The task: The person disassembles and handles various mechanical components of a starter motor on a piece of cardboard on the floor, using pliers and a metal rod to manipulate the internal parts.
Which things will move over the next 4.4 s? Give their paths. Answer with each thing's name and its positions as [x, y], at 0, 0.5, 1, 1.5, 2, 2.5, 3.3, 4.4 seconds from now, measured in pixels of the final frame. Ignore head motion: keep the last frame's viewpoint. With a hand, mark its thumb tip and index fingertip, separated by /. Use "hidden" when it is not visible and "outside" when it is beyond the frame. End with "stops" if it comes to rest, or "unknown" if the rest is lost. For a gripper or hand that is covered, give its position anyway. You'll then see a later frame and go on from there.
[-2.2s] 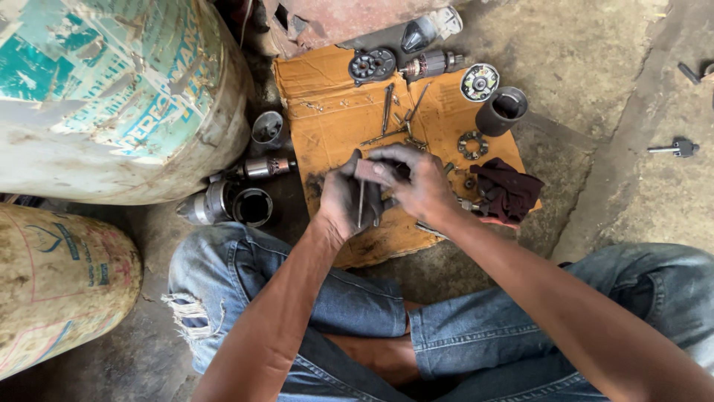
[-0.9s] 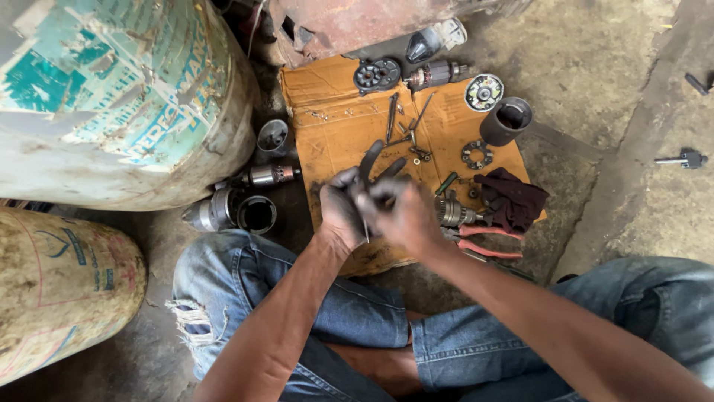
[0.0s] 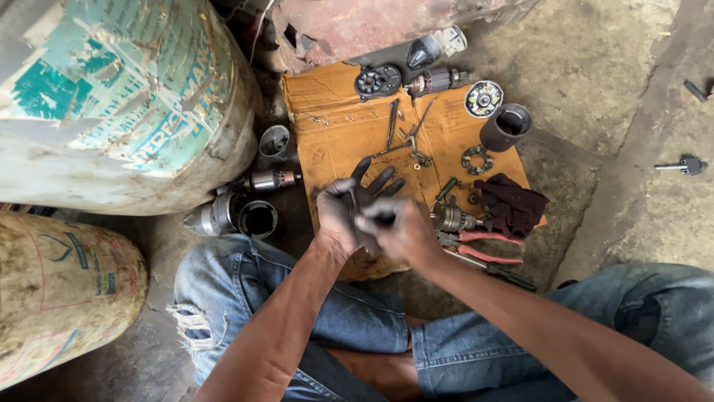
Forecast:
reddish-brown sandpaper piece: [368, 231] [365, 215] [368, 216] [379, 223] [395, 204] [399, 170] [384, 194] [383, 185]
long thin metal bolt: [355, 205] [359, 228] [363, 226] [354, 203] [379, 169] [383, 191] hidden [390, 177]
left hand: [349, 183]/[369, 163] [350, 170]/[381, 155] [352, 163]/[385, 150] [339, 178]/[354, 162] [380, 186]/[391, 187] [376, 188]/[390, 193] [383, 201]/[387, 212] [375, 193]/[383, 197]
right hand: [357, 217]/[362, 209] [354, 213]/[360, 207] [357, 208]/[360, 196] [370, 205]/[367, 206] [391, 182]/[398, 185] [404, 176]/[400, 152] [416, 208]/[385, 189] [406, 204]/[380, 185]

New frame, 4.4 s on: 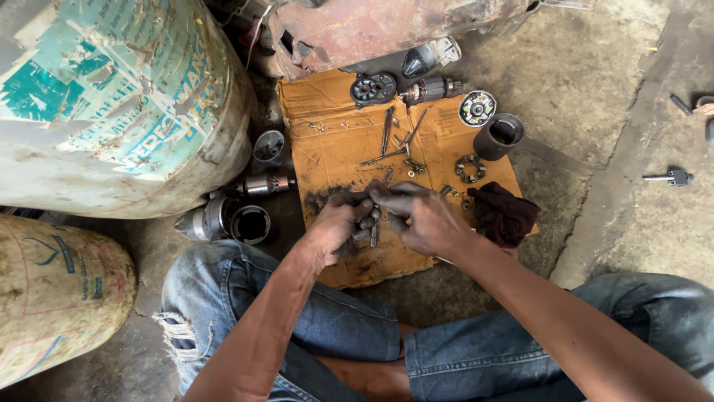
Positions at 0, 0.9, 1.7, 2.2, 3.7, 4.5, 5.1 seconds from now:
reddish-brown sandpaper piece: [378, 191] [379, 189] [385, 180] [379, 193] [386, 173] [382, 169] [383, 176]
long thin metal bolt: [386, 183] [387, 184] [380, 201] [378, 206] [381, 204] [386, 207] [385, 210]
left hand: [370, 199]/[378, 203] [375, 202]/[382, 209] [374, 205]/[387, 213] [372, 207]/[384, 215] [379, 208]/[391, 203] [382, 208]/[392, 210] [381, 210]/[394, 213]
right hand: [401, 210]/[375, 191] [394, 203]/[367, 185] [395, 204]/[371, 189] [397, 206]/[371, 185] [390, 183]/[393, 177] [387, 183]/[387, 164] [381, 195]/[377, 176]

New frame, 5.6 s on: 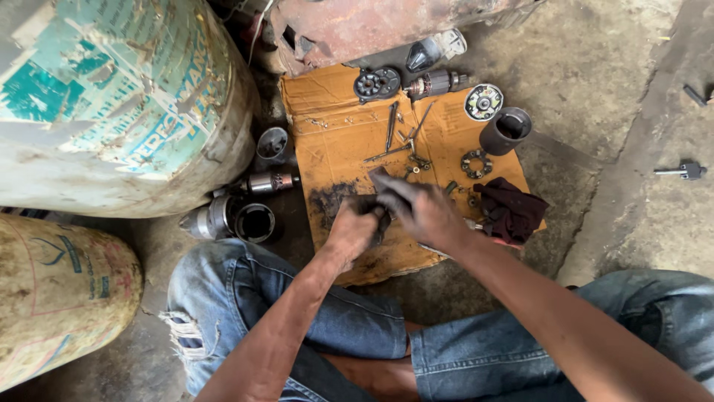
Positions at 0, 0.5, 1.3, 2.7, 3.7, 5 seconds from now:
reddish-brown sandpaper piece: [380, 179] [385, 173] [390, 172] [397, 153] [380, 179] [375, 176]
long thin metal bolt: [386, 205] [383, 203] [381, 196] [378, 180] [386, 184] [383, 188]
left hand: [386, 209]/[395, 214] [381, 200]/[393, 204] [374, 199]/[380, 206] [362, 200]/[380, 197] [375, 203]/[381, 198] [369, 213]/[372, 203]
right hand: [383, 186]/[372, 167] [386, 179]/[383, 155] [404, 201]/[402, 186] [407, 165]/[399, 141] [411, 217]/[389, 196] [409, 211]/[379, 179]

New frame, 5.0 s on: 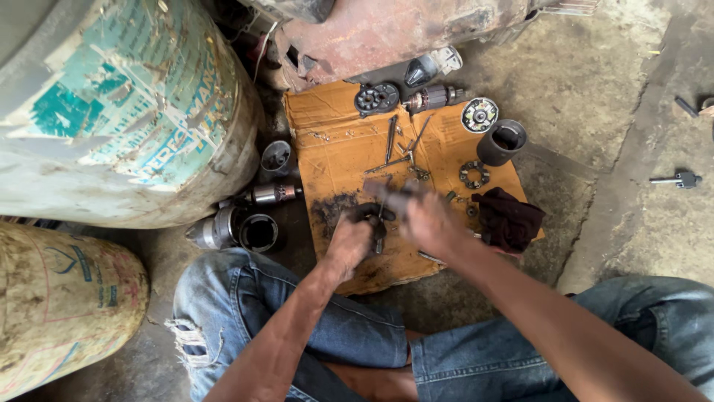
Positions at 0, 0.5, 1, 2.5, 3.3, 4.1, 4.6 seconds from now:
reddish-brown sandpaper piece: [376, 188] [385, 199] [364, 199] [394, 195] [389, 195] [381, 183] [373, 187]
long thin metal bolt: [384, 199] [377, 188] [380, 189] [358, 189] [371, 196] [377, 206] hidden
left hand: [370, 224]/[373, 214] [364, 211]/[377, 212] [371, 219]/[374, 220] [373, 205]/[375, 203] [358, 188]/[361, 191] [369, 203]/[373, 211] [379, 213]/[383, 205]
right hand: [409, 221]/[380, 190] [405, 211]/[383, 189] [405, 222]/[379, 196] [395, 197]/[392, 196] [390, 204]/[389, 198] [386, 195]/[390, 183] [386, 183]/[388, 173]

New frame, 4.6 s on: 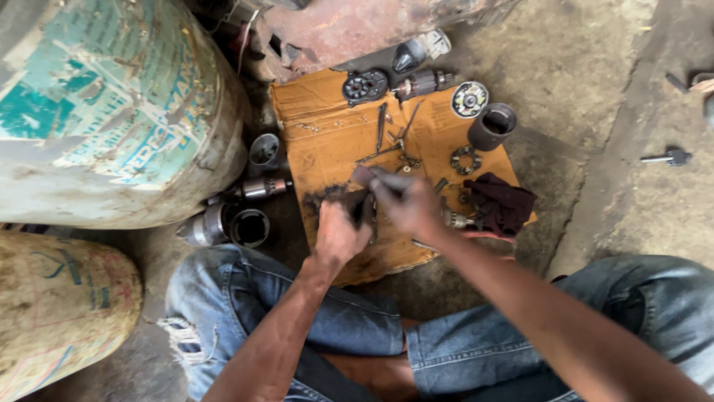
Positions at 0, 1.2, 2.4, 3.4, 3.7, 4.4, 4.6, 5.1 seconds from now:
reddish-brown sandpaper piece: [365, 178] [365, 170] [390, 164] [369, 177] [377, 168] [389, 161] [389, 159] [380, 171]
left hand: [371, 204]/[374, 195] [364, 198]/[371, 204] [373, 198]/[376, 210] [374, 197]/[379, 198] [371, 201]/[377, 203] [369, 193]/[374, 196] [365, 191]/[370, 188] [362, 190]/[367, 182]
right hand: [377, 173]/[379, 162] [382, 177]/[380, 176] [386, 180]/[383, 177] [388, 182]/[389, 169] [394, 183]/[397, 175] [398, 194]/[395, 176] [405, 178]/[411, 167] [394, 174]/[390, 173]

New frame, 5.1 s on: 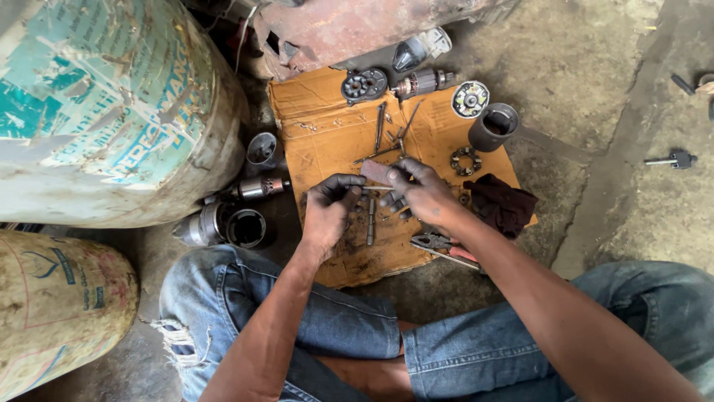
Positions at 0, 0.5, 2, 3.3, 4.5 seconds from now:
reddish-brown sandpaper piece: [377, 172] [389, 166] [423, 135] [381, 161] [379, 164]
long thin metal bolt: [374, 188] [360, 190] hidden [431, 140] [431, 140]
long thin metal bolt: [377, 154] [377, 154] [378, 171] [372, 184] [353, 185]
left hand: [359, 191]/[363, 183] [339, 180]/[334, 173] [366, 179]/[366, 169] [367, 191]/[368, 192] [339, 169]/[351, 162]
right hand: [391, 175]/[387, 174] [398, 176]/[397, 174] [432, 145]/[429, 141] [381, 175]/[383, 169] [385, 172]/[381, 149]

